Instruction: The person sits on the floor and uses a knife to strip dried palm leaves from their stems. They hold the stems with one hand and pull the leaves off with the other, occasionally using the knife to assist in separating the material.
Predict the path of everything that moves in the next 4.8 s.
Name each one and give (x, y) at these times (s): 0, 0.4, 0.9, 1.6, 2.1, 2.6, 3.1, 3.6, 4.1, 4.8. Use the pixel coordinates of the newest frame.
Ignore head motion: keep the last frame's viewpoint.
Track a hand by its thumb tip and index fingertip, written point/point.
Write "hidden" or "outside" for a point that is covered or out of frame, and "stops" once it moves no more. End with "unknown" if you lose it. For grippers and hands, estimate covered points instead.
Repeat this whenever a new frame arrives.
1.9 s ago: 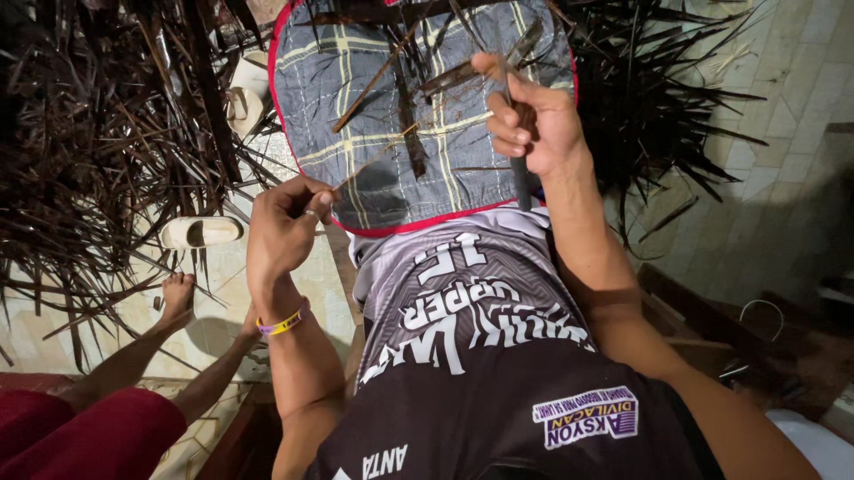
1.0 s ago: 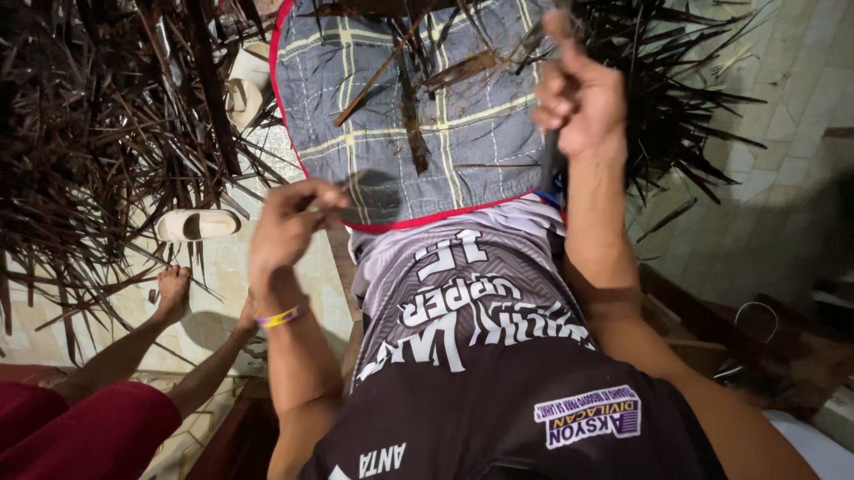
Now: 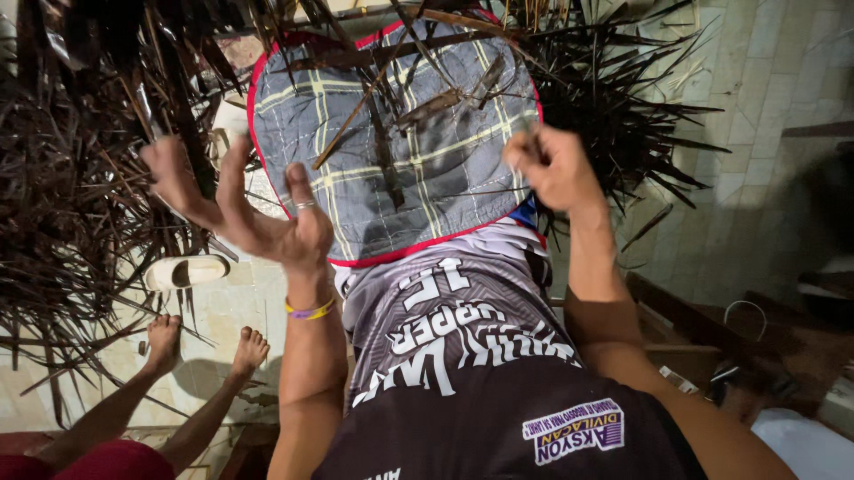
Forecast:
knife with dark handle: (531, 144) (561, 71) (483, 139) (518, 136) (525, 126) (507, 136) (496, 134) (499, 134) (501, 138) (393, 141)
thin stripped palm stem: (523, 136) (528, 56) hidden hidden hidden hidden hidden hidden hidden hidden
long narrow dark palm leaf: hidden hidden hidden (453, 104) (444, 99) (471, 76) (482, 73) (501, 60) (469, 84) (444, 99)
left hand: (286, 161)/(237, 136) (361, 164)/(345, 148) (437, 60)/outside (403, 170)/(373, 188) (478, 132)/(423, 49) (416, 136)/(411, 47) (454, 83)/(437, 76) (483, 68)/(452, 39) (394, 168)/(390, 136) (343, 170)/(333, 148)
right hand: (507, 154)/(509, 160) (534, 56)/(537, 43) (459, 147)/(466, 148) (484, 140)/(490, 142) (487, 140)/(497, 123) (475, 155)/(483, 137) (474, 148)/(483, 144) (482, 143)/(501, 152) (476, 145)/(483, 140) (379, 183)/(389, 105)

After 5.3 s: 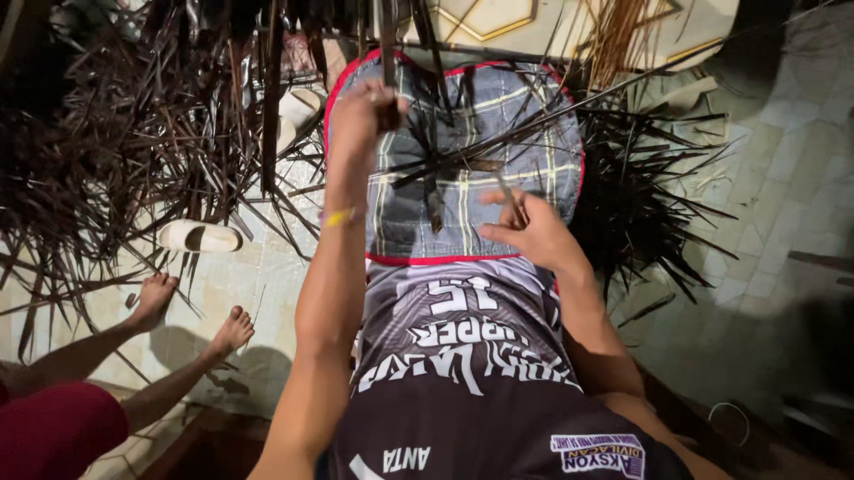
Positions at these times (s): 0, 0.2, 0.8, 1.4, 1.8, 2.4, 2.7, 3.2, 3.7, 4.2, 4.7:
knife with dark handle: (514, 207) (508, 204) (514, 191) (481, 199) (484, 201) (505, 154) (517, 145) (526, 152) (558, 141) (462, 192) (472, 203)
dried brown palm leaf with stem: (387, 40) (399, 95) (462, 89) (495, 116) (501, 119) (506, 123) (493, 140) (475, 152) (417, 167) (496, 119) (494, 124)
left hand: (385, 95)/(386, 95) (420, 191)/(423, 164) (438, 166)/(445, 159) (451, 180)/(456, 196) (454, 187)/(459, 203) (424, 204)/(439, 189) (398, 210)/(414, 204) (361, 214)/(374, 214) (299, 205)/(312, 207) (436, 179)/(444, 181) (442, 182)/(446, 194)
right hand: (483, 230)/(482, 202) (492, 212)/(499, 197) (506, 201)/(506, 190) (475, 204)/(476, 187) (470, 207)/(478, 187) (497, 163)/(502, 133) (505, 153)/(506, 136) (511, 147)/(520, 135) (548, 134)/(561, 108) (456, 202)/(461, 183) (463, 211)/(467, 191)

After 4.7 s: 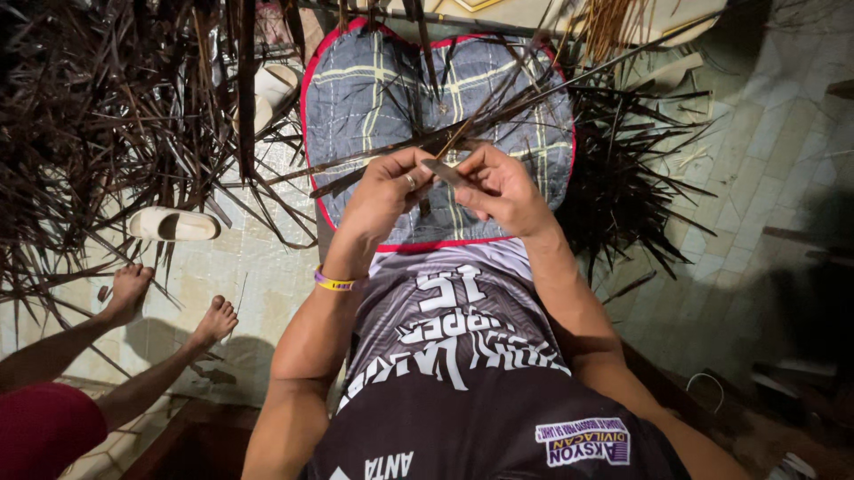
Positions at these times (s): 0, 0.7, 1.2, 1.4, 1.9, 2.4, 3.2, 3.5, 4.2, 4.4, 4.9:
knife with dark handle: (464, 185) (500, 144) (471, 159) (478, 157) (495, 161) (507, 155) (481, 178) (502, 153) (511, 147) (474, 178) (463, 195)
dried brown palm leaf with stem: (487, 101) (497, 118) (498, 107) (506, 109) (488, 125) (454, 137) (451, 120) (483, 123) (500, 122) (497, 117) (492, 119)
left hand: (433, 164)/(437, 177) (422, 185)/(424, 192) (436, 166)/(451, 154) (424, 170)/(440, 166) (393, 187)/(411, 178) (347, 195)/(363, 188) (374, 174)/(382, 172) (418, 193)/(413, 179) (424, 175)/(435, 173) (431, 166)/(445, 174) (428, 176)/(437, 196)
right hand: (456, 195)/(459, 173) (490, 149)/(491, 113) (461, 164)/(463, 133) (471, 159)/(471, 140) (484, 146)/(485, 130) (501, 131)/(501, 114) (473, 151)/(459, 114) (500, 131)/(496, 107) (510, 124)/(509, 100) (465, 151)/(454, 151) (450, 179)/(438, 156)

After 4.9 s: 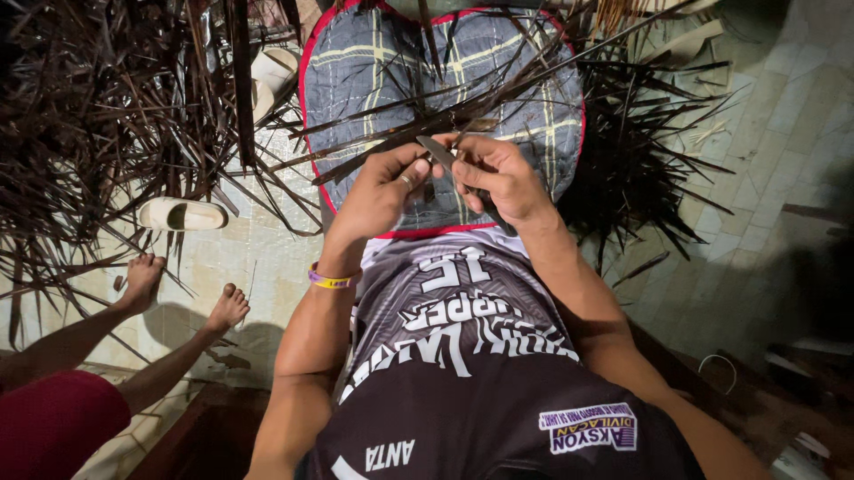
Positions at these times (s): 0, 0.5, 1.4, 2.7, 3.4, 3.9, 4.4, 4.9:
knife with dark handle: (464, 179) (461, 177) (491, 163) (501, 146) (486, 149) (493, 155) (491, 146) (508, 140)
dried brown palm leaf with stem: (494, 97) (489, 103) (483, 108) (486, 111) (516, 78) (501, 97) (498, 103) (464, 119)
left hand: (427, 160)/(437, 180) (425, 157)/(439, 163) (413, 174)/(427, 160) (417, 186)/(408, 140) (451, 137)/(461, 130) (422, 155)/(434, 148) (430, 151)/(442, 146) (361, 170)/(368, 168)
right hand: (451, 163)/(438, 139) (449, 167)/(435, 139) (480, 138)/(465, 111) (498, 121)/(501, 103) (481, 128)/(478, 112) (489, 132)/(484, 110) (485, 126)/(480, 118) (510, 108)/(504, 85)

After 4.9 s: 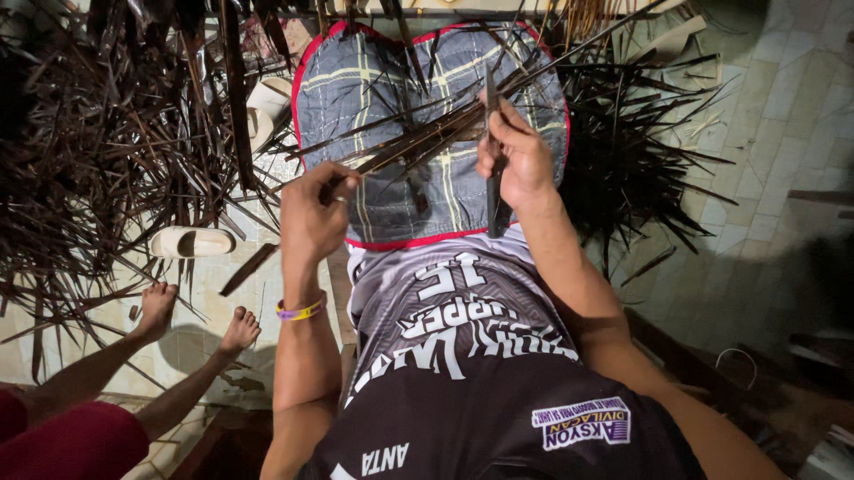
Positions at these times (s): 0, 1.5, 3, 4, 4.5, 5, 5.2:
knife with dark handle: (492, 147) (518, 148) (514, 148) (458, 184) (487, 131) (487, 130) (438, 171)
dried brown palm leaf with stem: (447, 131) (429, 136) (456, 130) (430, 148) (497, 100) hidden hidden
dried brown palm leaf with stem: hidden hidden hidden hidden (432, 144) (443, 129) (465, 99)
left hand: (351, 186)/(358, 184) (337, 187)/(336, 190) (383, 184)/(386, 191) (242, 155)/(249, 150) (329, 171)/(370, 175) (382, 179)/(398, 167) (405, 166)/(415, 172)
right hand: (491, 116)/(484, 95) (521, 111)/(509, 88) (516, 106)/(501, 110) (448, 164)/(432, 132) (482, 132)/(483, 105) (483, 131)/(486, 96) (435, 176)/(440, 143)

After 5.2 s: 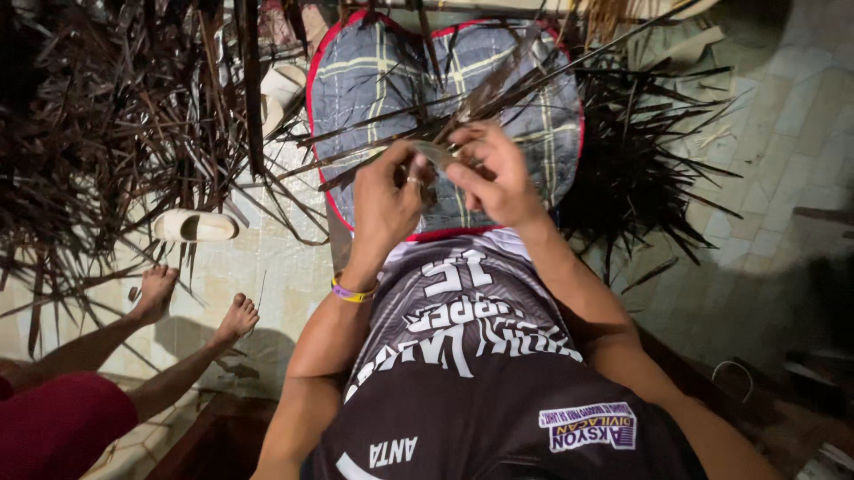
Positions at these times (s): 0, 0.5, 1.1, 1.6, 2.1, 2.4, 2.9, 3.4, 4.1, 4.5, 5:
knife with dark handle: (454, 163) (496, 163) (460, 166) (507, 156) (512, 164) (467, 176) (525, 153) (468, 175) (514, 154) (534, 147) (486, 175)
dried brown palm leaf with stem: (487, 91) (487, 94) (483, 107) (478, 122) (440, 115) (489, 108) (477, 126) (475, 111) (469, 122) (442, 125) (472, 111)
left hand: (421, 155)/(431, 162) (423, 166)/(440, 158) (409, 165)/(421, 156) (415, 182)/(427, 175) (385, 172)/(396, 165) (421, 165)/(436, 166) (409, 181)/(421, 181) (415, 162)/(428, 159) (395, 182)/(411, 172) (355, 178)/(369, 174) (410, 164)/(421, 163)
right hand: (451, 167)/(457, 134) (484, 146)/(475, 141) (451, 161)/(442, 133) (500, 126)/(497, 102) (496, 130)/(480, 108) (454, 157)/(443, 131) (522, 105)/(514, 83) (456, 158)/(442, 131) (506, 126)/(494, 101) (530, 104)/(520, 81) (466, 141)/(456, 116)

